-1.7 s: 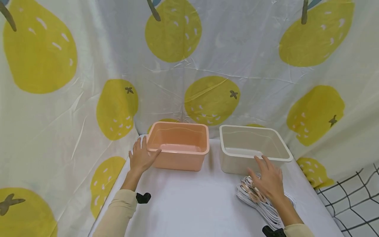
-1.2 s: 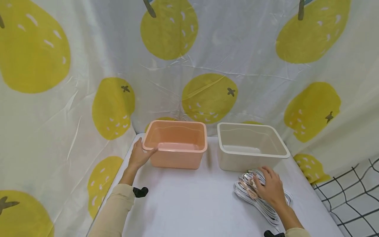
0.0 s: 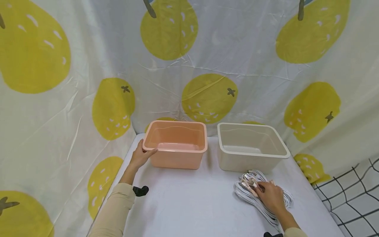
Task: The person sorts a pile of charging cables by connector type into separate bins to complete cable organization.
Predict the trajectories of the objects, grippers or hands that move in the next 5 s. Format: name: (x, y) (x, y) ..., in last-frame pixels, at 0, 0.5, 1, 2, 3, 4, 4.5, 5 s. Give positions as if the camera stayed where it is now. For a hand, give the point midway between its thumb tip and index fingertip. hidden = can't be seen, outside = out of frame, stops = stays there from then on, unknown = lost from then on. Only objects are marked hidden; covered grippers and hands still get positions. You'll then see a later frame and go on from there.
small coiled pale pink cable: (254, 184) (255, 182) (245, 173) (227, 151) (204, 141) (191, 143) hidden hidden
right hand: (262, 188) (261, 184) (252, 174) (233, 151) (210, 143) (198, 142) (199, 142) (201, 142)

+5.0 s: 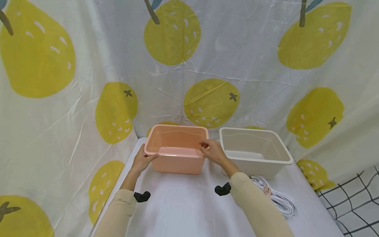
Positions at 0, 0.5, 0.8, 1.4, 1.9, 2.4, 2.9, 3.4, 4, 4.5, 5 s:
right hand: (203, 147) (208, 147) (211, 147) (219, 150) (228, 154) (236, 158) (242, 162) (251, 172) (256, 185) (258, 193) (256, 197)

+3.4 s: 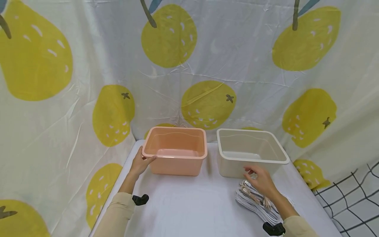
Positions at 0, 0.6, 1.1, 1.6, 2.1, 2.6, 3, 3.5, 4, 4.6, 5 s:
small coiled pink cable with silver plugs: (249, 194) (249, 194) (249, 194) (247, 193) (247, 193) (247, 188) (243, 183) (239, 173) (233, 167) (221, 155) (214, 148)
right hand: (248, 172) (254, 185) (255, 193) (254, 197) (253, 196) (253, 191) (249, 186) (245, 176) (239, 169) (227, 157) (221, 150)

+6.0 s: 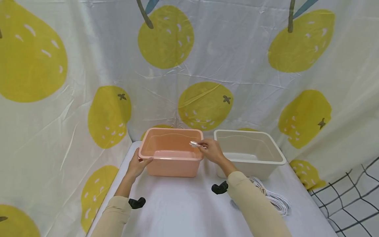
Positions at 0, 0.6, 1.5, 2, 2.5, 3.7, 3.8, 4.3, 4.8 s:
right hand: (202, 146) (196, 146) (200, 146) (207, 148) (212, 150) (225, 157) (226, 158) (234, 163) (241, 169)

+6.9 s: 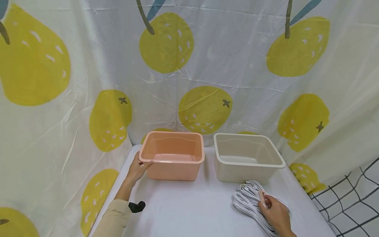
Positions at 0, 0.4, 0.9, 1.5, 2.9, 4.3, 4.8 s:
small looped peach-pink cable: (262, 199) (261, 197) (256, 193) (252, 188) (229, 164) (195, 151) (192, 159)
right hand: (267, 202) (267, 202) (264, 198) (259, 191) (235, 167) (201, 153) (196, 151)

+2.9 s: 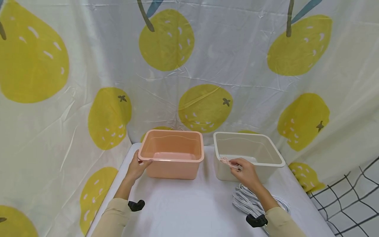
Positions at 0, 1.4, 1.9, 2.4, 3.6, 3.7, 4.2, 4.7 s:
small looped peach-pink cable: (229, 163) (195, 150) (192, 158) hidden hidden hidden hidden hidden
left hand: (150, 155) (150, 154) (150, 154) (150, 154) (160, 147) (163, 146) (177, 147) (195, 148)
right hand: (235, 166) (201, 152) (196, 150) (197, 152) (212, 151) (214, 152) (227, 154) (241, 157)

